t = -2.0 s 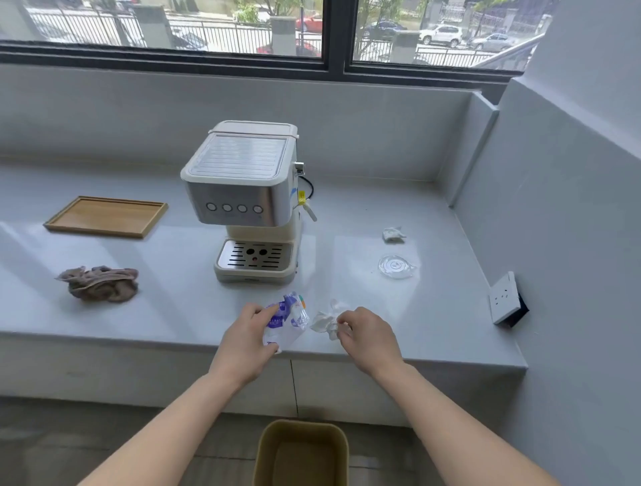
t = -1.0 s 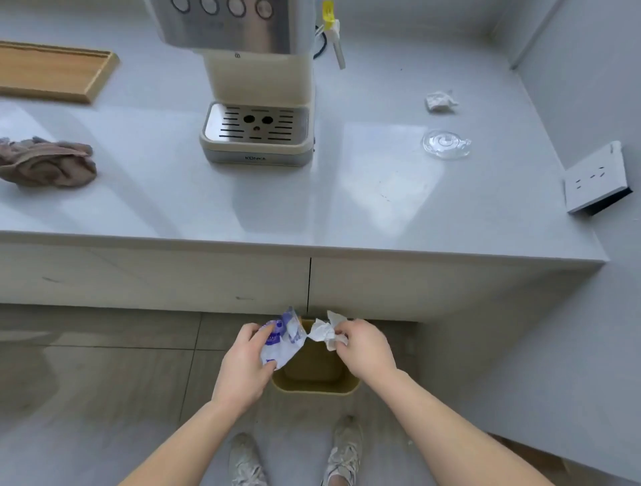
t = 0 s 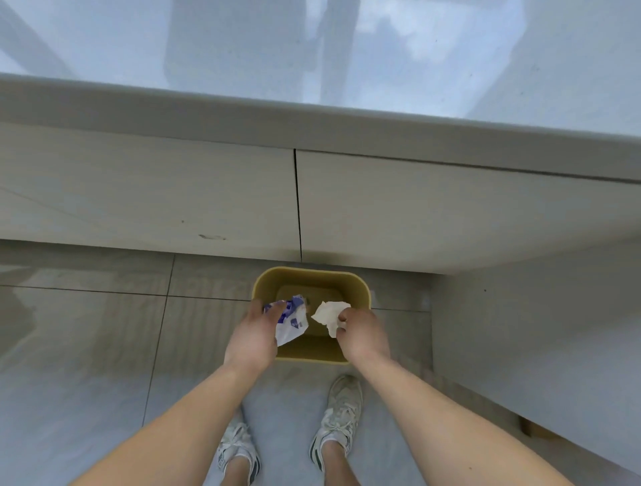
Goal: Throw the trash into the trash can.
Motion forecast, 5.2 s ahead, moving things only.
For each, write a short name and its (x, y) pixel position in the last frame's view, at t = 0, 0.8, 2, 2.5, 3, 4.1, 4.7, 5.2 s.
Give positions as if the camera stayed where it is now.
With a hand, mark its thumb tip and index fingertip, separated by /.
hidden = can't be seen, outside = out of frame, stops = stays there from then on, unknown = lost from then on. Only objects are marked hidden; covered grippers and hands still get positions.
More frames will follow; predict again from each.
large crumpled white tissue: (330, 317) (311, 300) stops
small white tissue wad: outside outside outside outside outside outside outside (367, 57)
clear plastic lid: outside outside outside outside outside outside outside (607, 119)
left hand: (268, 334)/(280, 300) (267, 337)/(274, 298) (495, 166)/(534, 2) outside outside outside outside outside
right hand: (343, 322)/(340, 313) (345, 328)/(344, 311) outside outside outside outside outside outside

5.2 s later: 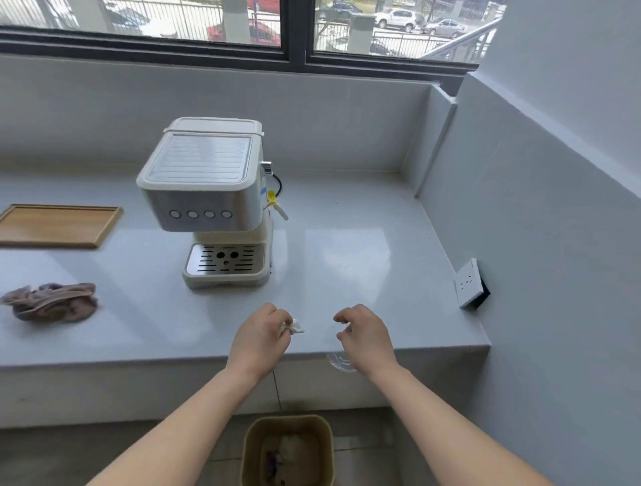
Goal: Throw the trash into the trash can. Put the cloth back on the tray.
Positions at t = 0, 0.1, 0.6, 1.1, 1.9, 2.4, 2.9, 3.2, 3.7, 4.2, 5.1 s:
small white tissue wad: (293, 327) (288, 340) (271, 407) (260, 461) (269, 469) (274, 447) (274, 447) (274, 447) (274, 447) (274, 447) hidden
clear plastic lid: (343, 359) (341, 364) (327, 411) (303, 454) (301, 452) hidden hidden hidden hidden hidden hidden
left hand: (285, 328)/(289, 325) (283, 343)/(285, 339) (265, 412)/(269, 408) (250, 459)/(251, 453) (263, 463)/(262, 451) (258, 462)/(258, 447) (252, 466)/(252, 450) (250, 466)/(250, 448) (249, 444)/(243, 417) (251, 403)/(243, 365) (113, 367)/(94, 320)
right hand: (348, 331)/(335, 319) (346, 338)/(332, 327) (328, 396)/(315, 389) (305, 441)/(297, 432) (300, 450)/(298, 441) (299, 448)/(298, 435) (296, 449)/(296, 432) (293, 450)/(293, 432) (308, 430)/(307, 406) (325, 390)/(321, 360) (229, 336)/(226, 301)

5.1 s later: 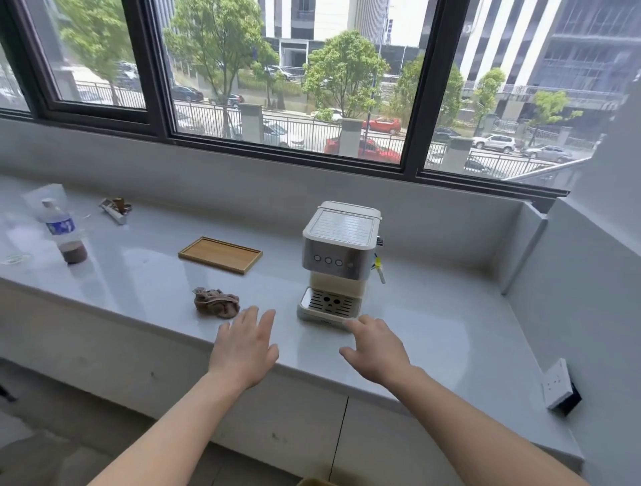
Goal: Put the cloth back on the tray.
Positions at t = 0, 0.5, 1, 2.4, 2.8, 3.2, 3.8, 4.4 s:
brown cloth: (216, 303) (216, 303) (216, 303) (219, 303) (217, 299) (208, 276) (205, 251) (221, 247)
left hand: (275, 338)/(270, 306) (183, 317)/(182, 291) (180, 298)/(182, 275) (208, 303)/(221, 296) (206, 293)/(209, 295) (196, 268)/(200, 271) (192, 243)/(195, 245) (209, 242)/(216, 241)
right hand: (344, 344)/(344, 321) (250, 322)/(258, 301) (228, 301)/(233, 286) (212, 310)/(224, 293) (219, 300)/(226, 300) (218, 282)/(216, 278) (213, 256)/(213, 254) (225, 249)/(227, 247)

